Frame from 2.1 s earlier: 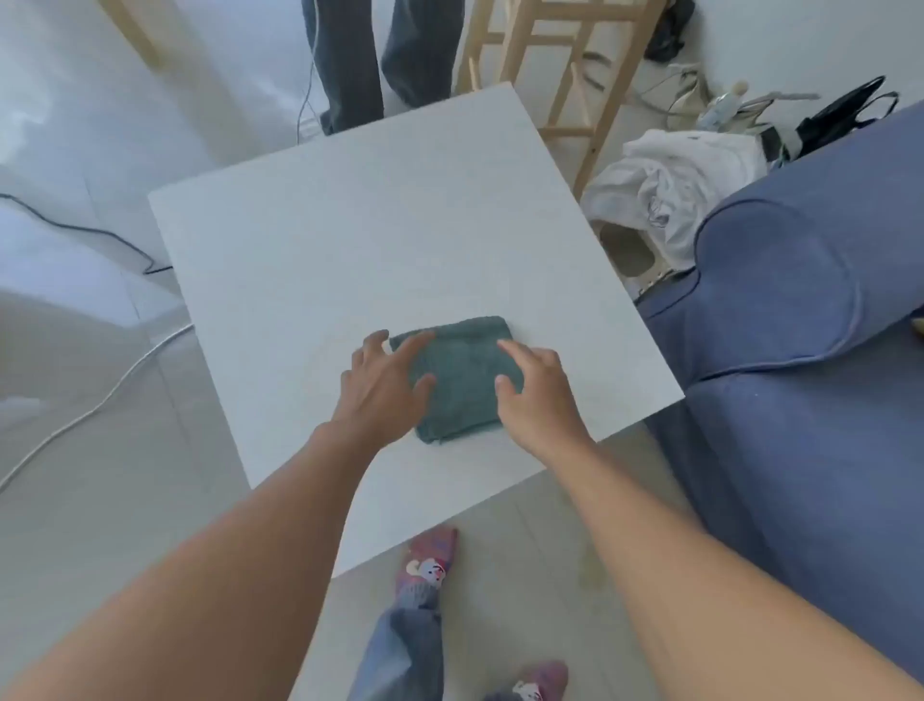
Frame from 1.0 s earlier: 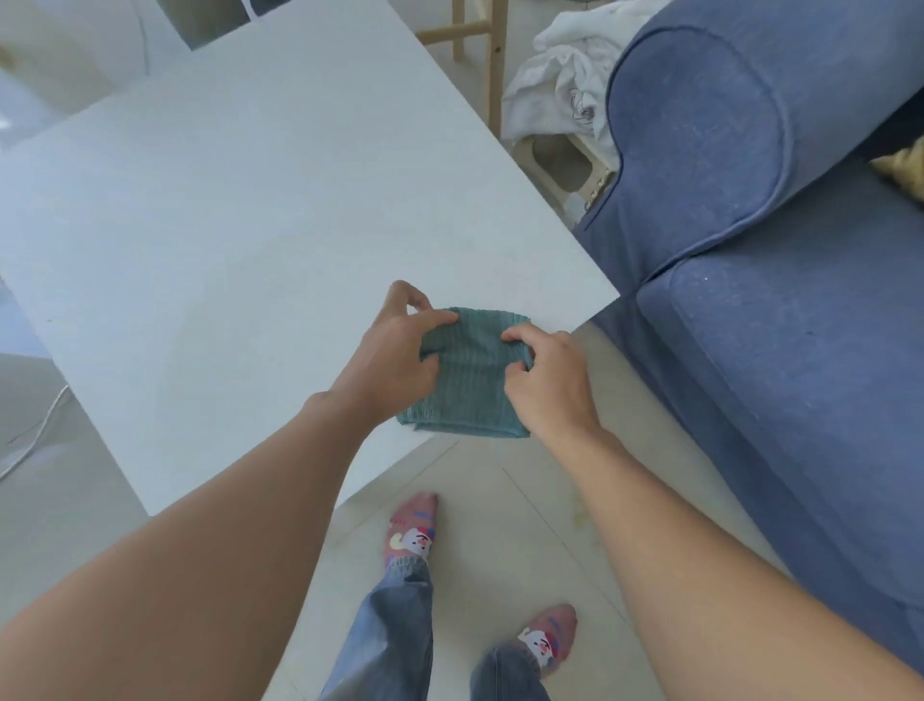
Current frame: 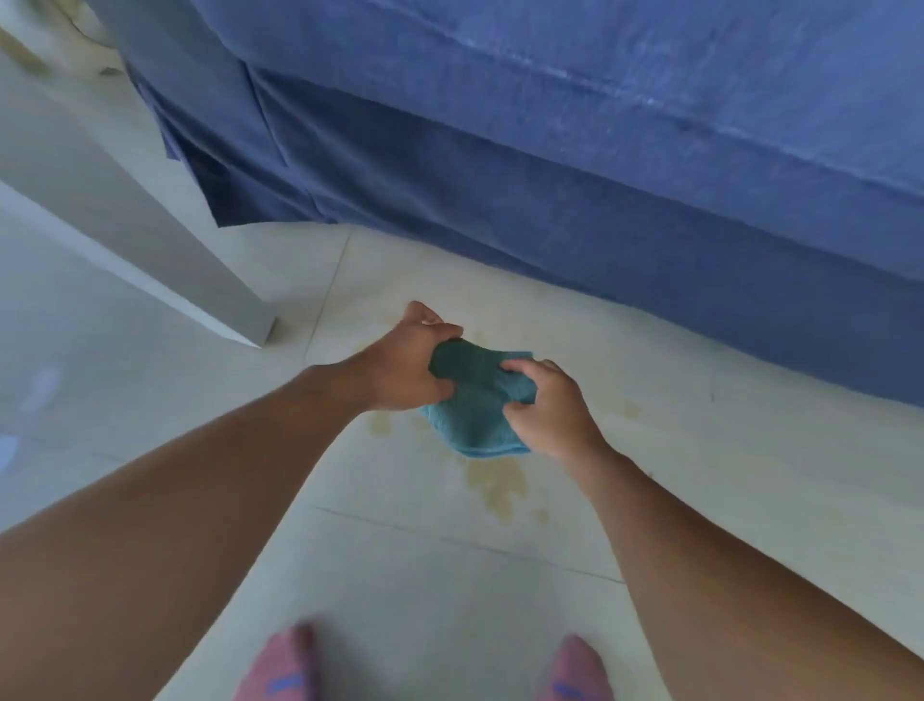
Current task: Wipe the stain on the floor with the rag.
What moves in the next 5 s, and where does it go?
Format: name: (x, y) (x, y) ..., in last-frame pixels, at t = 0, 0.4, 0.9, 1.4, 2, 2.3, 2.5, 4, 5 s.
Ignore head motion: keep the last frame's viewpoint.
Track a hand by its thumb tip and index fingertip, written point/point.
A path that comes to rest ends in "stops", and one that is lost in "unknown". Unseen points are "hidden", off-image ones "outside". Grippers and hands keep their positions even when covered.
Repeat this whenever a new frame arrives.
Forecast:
folded teal rag: (481, 399) (464, 356) (501, 379) (601, 425) (620, 461) (636, 488) (635, 487) (646, 395) (495, 297)
left hand: (451, 387)/(461, 336) (447, 355)/(452, 306) (469, 376)/(494, 355) (568, 402)/(579, 384) (593, 449)/(613, 411) (585, 443)/(614, 418) (548, 448)/(587, 392) (469, 420)/(531, 334) (447, 434)/(476, 366)
right hand: (512, 405)/(498, 364) (496, 351)/(485, 317) (544, 382)/(538, 333) (642, 448)/(648, 399) (666, 490)/(674, 442) (673, 502)/(696, 468) (642, 471)/(670, 445) (624, 381)/(663, 361) (467, 290)/(492, 255)

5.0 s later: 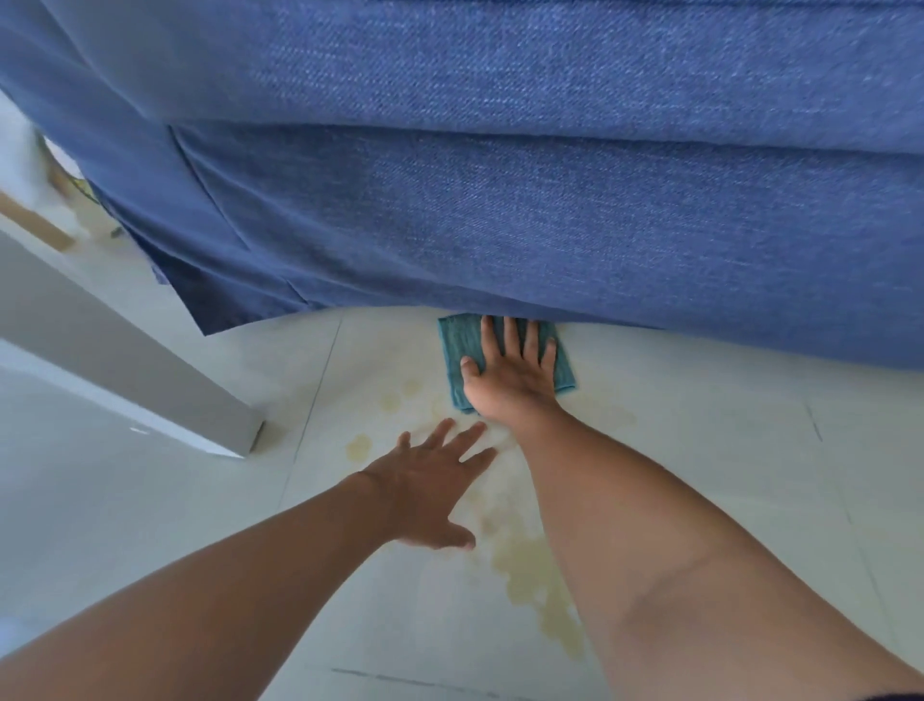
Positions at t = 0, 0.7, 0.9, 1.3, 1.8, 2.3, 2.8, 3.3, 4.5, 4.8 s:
folded teal rag: (505, 357) (720, 457) (742, 597) (770, 631) (657, 632) (644, 525) (700, 540) (678, 524) (525, 383) (465, 404)
left hand: (473, 538)/(496, 440) (477, 506)/(516, 407) (451, 510)/(516, 407) (420, 524)/(508, 417) (398, 522)/(479, 407) (395, 522)/(477, 407) (395, 523)/(476, 411) (392, 516)/(473, 408) (323, 537)/(400, 425) (327, 533)/(386, 415)
right hand: (470, 354)/(492, 313) (686, 446)/(724, 410) (707, 574)/(767, 544) (729, 604)/(791, 581) (612, 613)/(669, 577) (609, 521)/(652, 480) (668, 522)/(723, 499) (642, 508)/(698, 485) (500, 381)/(526, 346) (431, 403)/(455, 357)

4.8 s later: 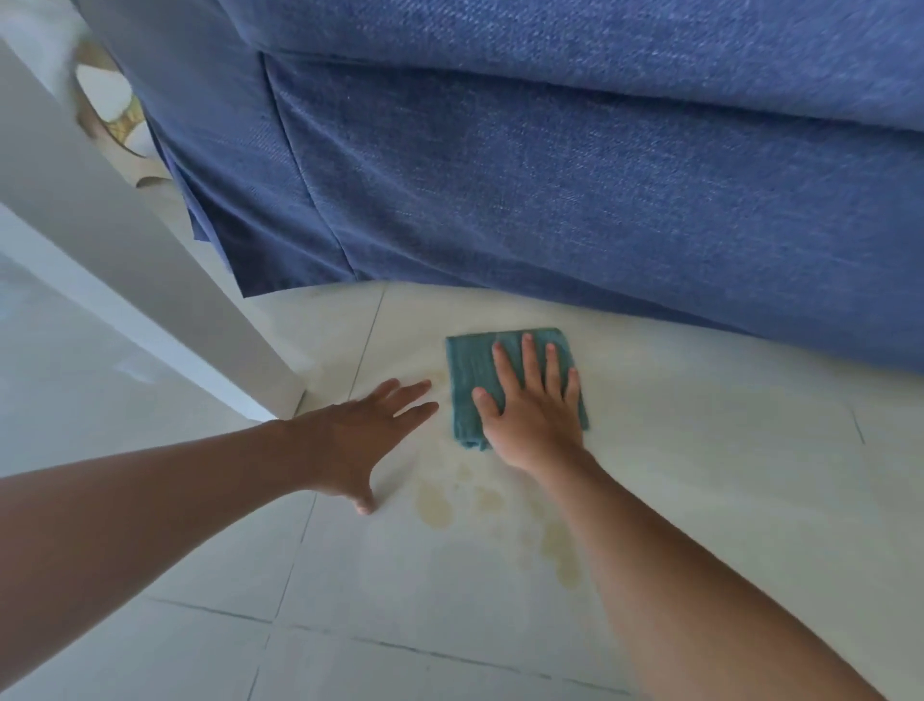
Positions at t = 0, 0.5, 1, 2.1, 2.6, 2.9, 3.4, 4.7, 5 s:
folded teal rag: (515, 386) (529, 363) (496, 406) (447, 356) (429, 425) (427, 504) (441, 574) (557, 597) (744, 583)
left hand: (377, 506)/(439, 391) (380, 501)/(404, 387) (366, 524)/(371, 397) (354, 530)/(361, 408) (343, 531)/(352, 403) (324, 542)/(363, 406) (399, 508)/(456, 395) (413, 512)/(478, 394) (423, 510)/(498, 392)
right hand: (483, 382)/(506, 337) (501, 361)/(531, 326) (460, 402)/(500, 360) (412, 361)/(458, 313) (383, 424)/(412, 369) (378, 510)/(415, 448) (390, 583)/(423, 505) (509, 597)/(555, 535) (702, 551)/(759, 532)

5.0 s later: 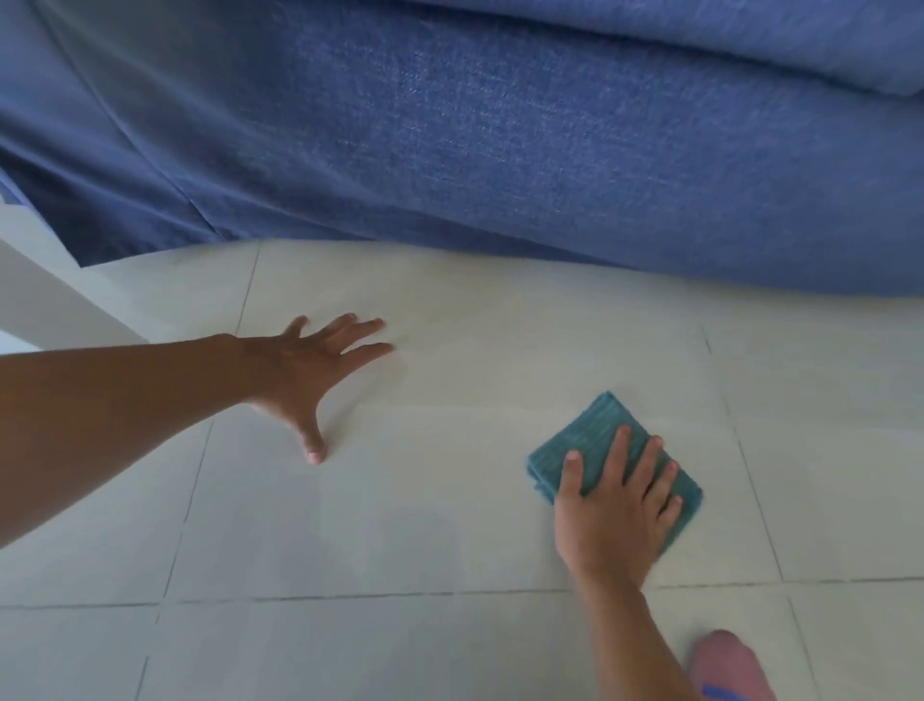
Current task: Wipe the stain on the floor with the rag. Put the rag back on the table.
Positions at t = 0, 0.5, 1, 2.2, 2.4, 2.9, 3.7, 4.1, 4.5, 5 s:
folded teal rag: (615, 480) (504, 324) (367, 337) (295, 392) (297, 364) (505, 343) (473, 420) (472, 422) (501, 304) (455, 417)
left hand: (317, 465)/(388, 341) (278, 487)/(308, 375) (203, 560)/(229, 429) (186, 537)/(219, 376) (184, 537)/(218, 375) (254, 474)/(269, 358) (355, 404)/(385, 354) (449, 376)/(466, 322) (456, 267)/(455, 263) (397, 429)/(410, 405)
right hand: (579, 459)/(628, 437) (470, 316)/(508, 284) (321, 339)/(355, 291) (245, 400)/(274, 339) (245, 373)/(269, 315) (470, 340)/(497, 300) (489, 387)/(494, 356) (534, 385)/(525, 379) (561, 301)/(559, 293) (503, 381)/(506, 375)

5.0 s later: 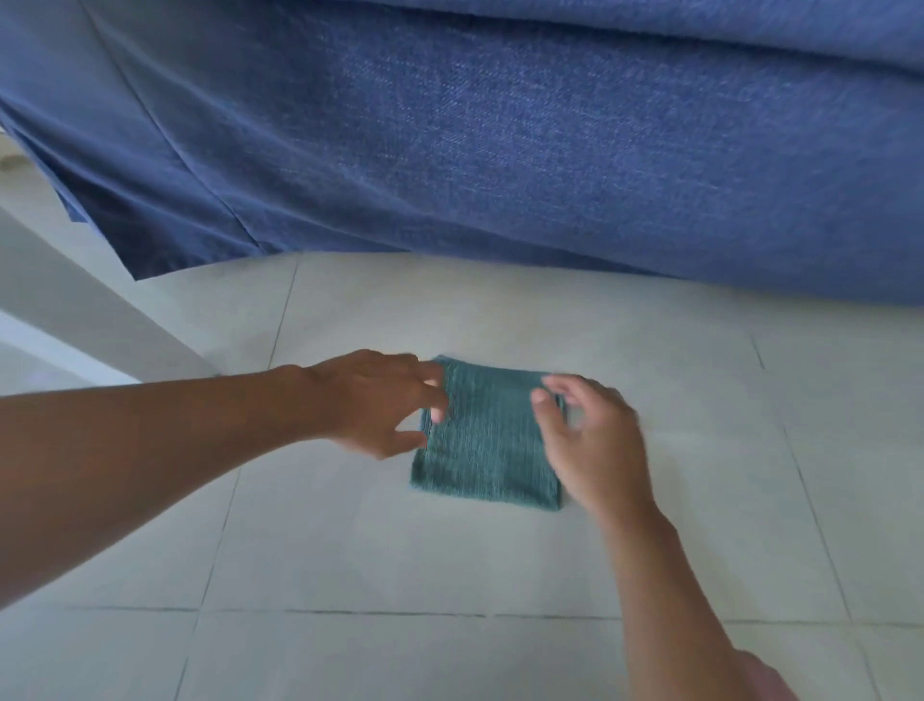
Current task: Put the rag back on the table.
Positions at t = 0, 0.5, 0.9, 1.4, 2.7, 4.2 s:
folded teal rag: (489, 432) (659, 467) (395, 472) (378, 492) (383, 473) hidden
left hand: (430, 443)/(443, 418) (349, 474)/(417, 345) (279, 465)/(345, 346) (351, 448)/(365, 407) (356, 488)/(382, 414) unknown
right hand: (540, 396)/(542, 389) (599, 434)/(645, 404) (319, 467)/(349, 398) (401, 448)/(387, 412) (410, 501)/(409, 428) unknown

